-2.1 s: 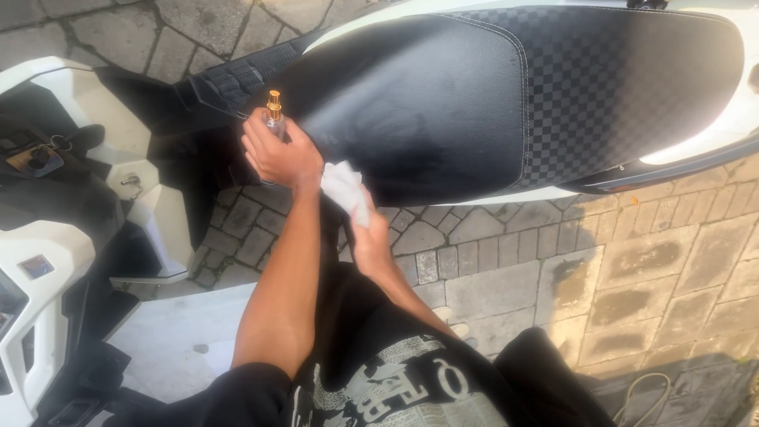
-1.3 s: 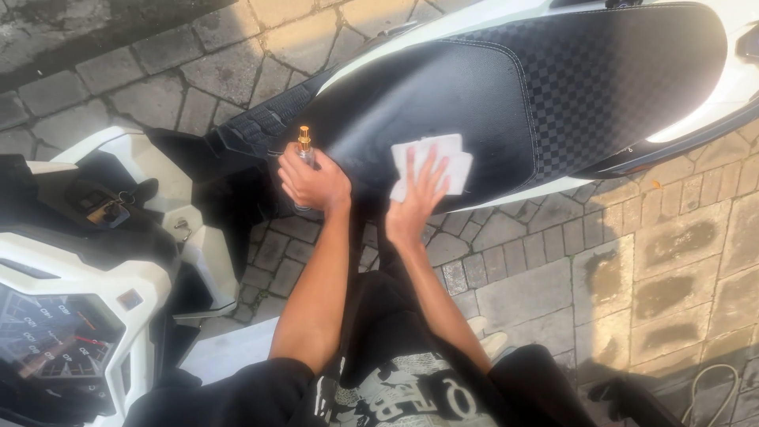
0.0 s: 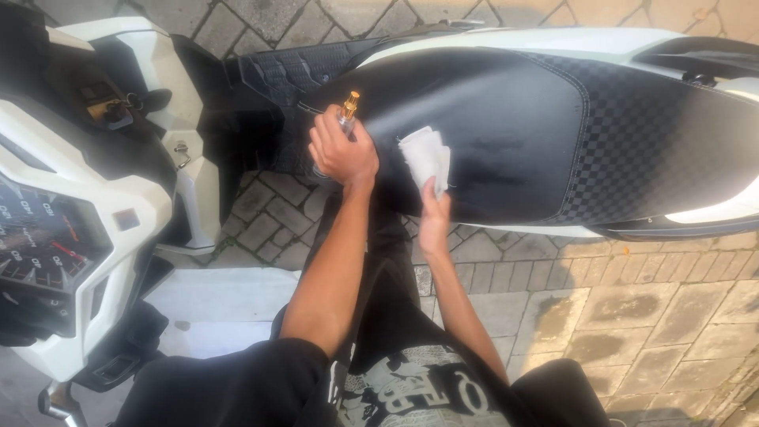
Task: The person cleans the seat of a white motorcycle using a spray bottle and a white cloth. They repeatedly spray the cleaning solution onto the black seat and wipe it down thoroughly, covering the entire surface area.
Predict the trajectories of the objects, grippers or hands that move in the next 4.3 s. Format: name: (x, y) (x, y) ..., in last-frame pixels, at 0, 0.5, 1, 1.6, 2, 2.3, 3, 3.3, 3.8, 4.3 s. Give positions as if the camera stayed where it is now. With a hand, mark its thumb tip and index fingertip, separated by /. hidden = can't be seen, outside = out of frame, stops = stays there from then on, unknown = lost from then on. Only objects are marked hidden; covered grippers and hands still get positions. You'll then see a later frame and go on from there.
white cloth: (427, 160) (537, 116) (367, 108) (357, 104) (401, 97) (375, 107) (517, 113) (387, 110) (603, 40) (375, 87)
right hand: (425, 173)/(425, 171) (502, 116)/(520, 84) (348, 131)/(380, 84) (348, 125)/(378, 73) (402, 115)/(429, 81) (395, 129)/(385, 98) (471, 125)/(493, 96) (372, 146)/(355, 112) (575, 62)/(551, 81) (366, 134)/(347, 109)

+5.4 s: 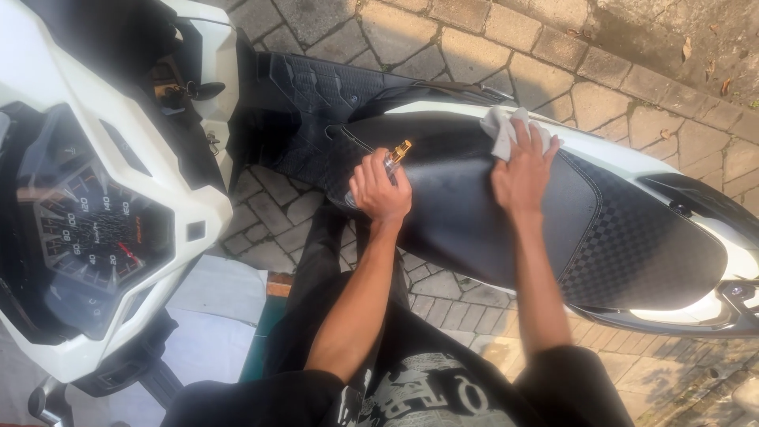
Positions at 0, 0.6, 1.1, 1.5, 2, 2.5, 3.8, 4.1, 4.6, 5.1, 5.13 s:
clear spray bottle with gold nozzle: (382, 170) (385, 170) (385, 168) (384, 168) (382, 162) (379, 163) (336, 186) (327, 177) (361, 161) stops
white cloth: (512, 132) (574, 181) (445, 106) (406, 110) (480, 121) (362, 115) (389, 138) (402, 204) (521, 178) (543, 168) (543, 166)
left hand: (391, 155)/(387, 149) (394, 157)/(390, 150) (392, 154)/(389, 147) (392, 152)/(389, 145) (391, 148)/(388, 141) (388, 150)/(384, 143) (356, 173)/(343, 165) (345, 162)/(334, 163) (376, 149)/(365, 149) (375, 150)/(364, 140) (374, 150)/(364, 140)
right hand: (508, 158)/(501, 132) (556, 213)/(560, 175) (428, 117)/(430, 110) (403, 129)/(397, 129) (483, 141)/(472, 120) (362, 128)/(352, 107) (390, 170)/(373, 140) (420, 235)/(389, 213) (492, 209)/(509, 167) (546, 204)/(543, 162) (542, 200)/(543, 160)

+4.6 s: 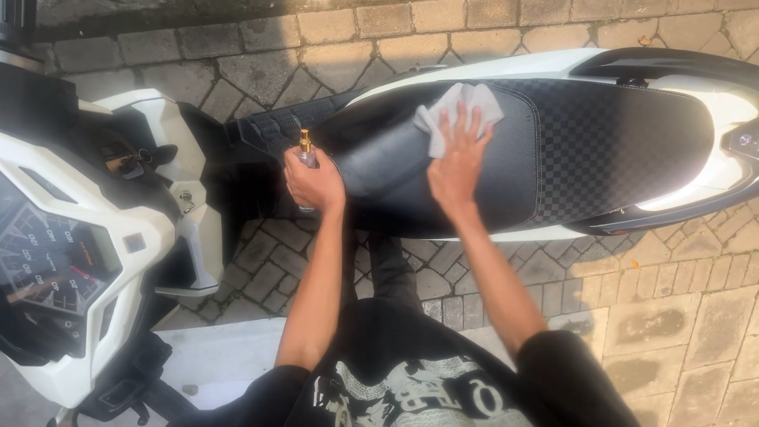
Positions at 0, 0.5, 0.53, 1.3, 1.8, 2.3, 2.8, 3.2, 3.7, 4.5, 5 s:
white cloth: (458, 116) (472, 98) (471, 95) (446, 102) (514, 159) (450, 221) (470, 263) (516, 190) (429, 239) (415, 247) (361, 253)
left hand: (315, 150)/(304, 153) (314, 151)/(300, 146) (314, 151)/(300, 146) (318, 153)/(308, 150) (318, 155)/(308, 150) (317, 160)/(309, 156) (317, 161)/(307, 156) (320, 160)/(311, 155) (321, 161)/(312, 156) (329, 160)/(318, 157) (327, 162)/(317, 158)
right hand: (451, 158)/(441, 112) (497, 128)/(467, 91) (491, 127)/(465, 90) (466, 136)/(443, 97) (534, 178)/(513, 139) (433, 247)/(444, 216) (482, 284)/(494, 269) (493, 207)/(503, 166) (405, 241)/(431, 239) (404, 243)/(383, 241) (376, 263)/(364, 247)

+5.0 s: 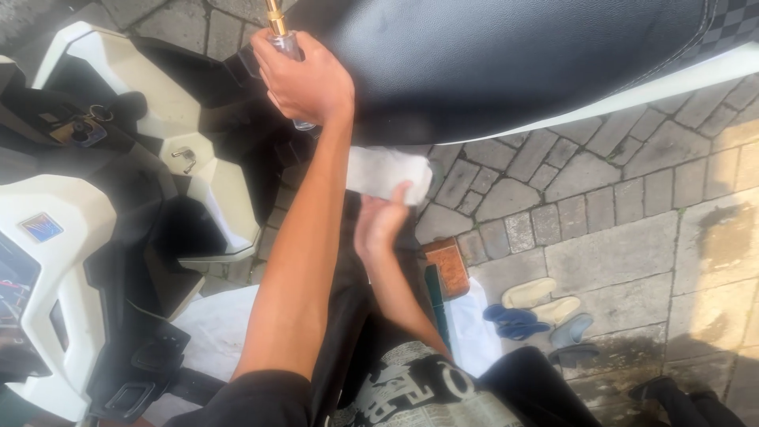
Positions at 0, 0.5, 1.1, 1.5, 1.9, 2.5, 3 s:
clear spray bottle with gold nozzle: (289, 57) (285, 61) (277, 54) (272, 54) (276, 48) (278, 41) (274, 59)
white cloth: (388, 174) (562, 34) (383, 219) outside (628, 27) outside outside
left hand: (297, 38)/(277, 33) (295, 37)/(274, 33) (288, 38)/(265, 28) (281, 38)/(260, 25) (284, 33)/(263, 19) (289, 28)/(265, 12) (285, 43)/(263, 31)
right hand: (410, 184)/(392, 166) (495, 51)/(568, 18) (411, 209)/(389, 211) (547, 2)/outside (658, 60)/(674, 40) outside outside

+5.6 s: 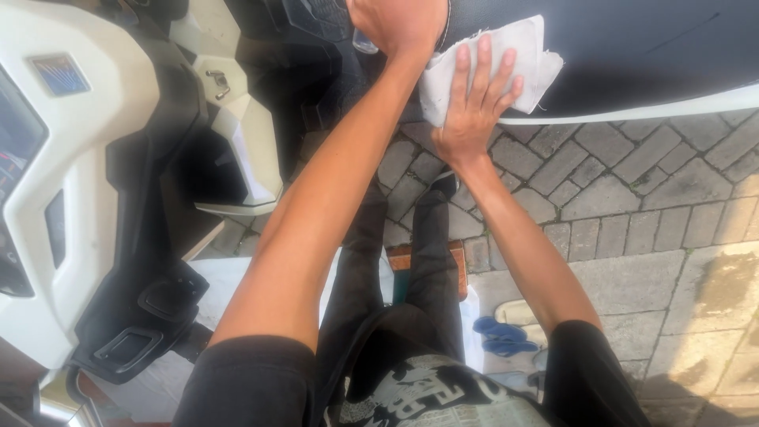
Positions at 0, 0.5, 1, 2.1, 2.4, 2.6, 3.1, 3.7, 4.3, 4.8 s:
clear spray bottle with gold nozzle: hidden hidden (360, 18) outside outside outside outside outside outside outside
white cloth: (489, 71) (452, 76) (390, 98) (603, 113) (676, 99) (637, 102) (385, 191) outside outside hidden
right hand: (448, 85)/(465, 48) (426, 99)/(405, 66) (402, 134)/(370, 101) (596, 116)/(573, 102) (628, 107)/(668, 68) (593, 113)/(649, 86) (404, 198)/(395, 183) outside (547, 62)/outside unknown

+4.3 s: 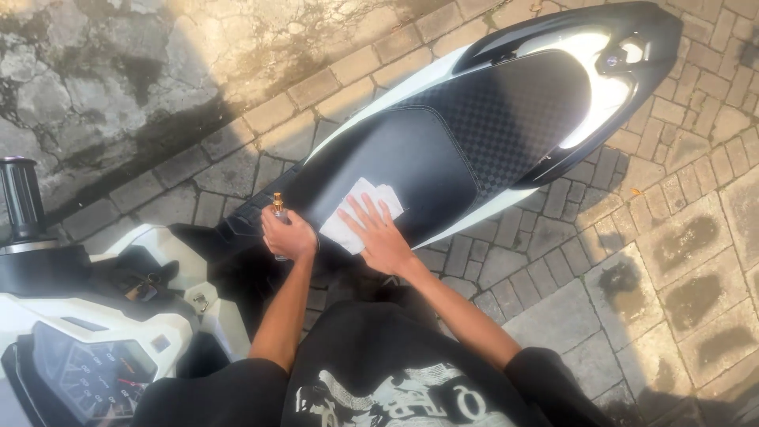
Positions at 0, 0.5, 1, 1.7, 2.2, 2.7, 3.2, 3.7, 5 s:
clear spray bottle with gold nozzle: (280, 222) (424, 227) (494, 223) (516, 214) (490, 185) (592, 103) (570, 119) (552, 167) (412, 230)
white cloth: (361, 215) (387, 262) (387, 262) (354, 203) (346, 173) (341, 197) (332, 215) (361, 225) (498, 255)
left hand: (289, 214)/(278, 208) (439, 230)/(402, 208) (490, 248)/(456, 205) (378, 228)/(359, 195) (336, 189)/(337, 190) (347, 197)/(334, 195) (334, 208)/(325, 206) (351, 217)/(334, 185) (431, 240)/(425, 239)
right hand: (371, 245)/(339, 211) (435, 240)/(429, 201) (515, 219)/(508, 173) (522, 190)/(506, 137) (484, 161)/(510, 116) (583, 102)/(600, 57) (557, 113)/(570, 70) (531, 164)/(546, 113) (520, 233)/(497, 224)

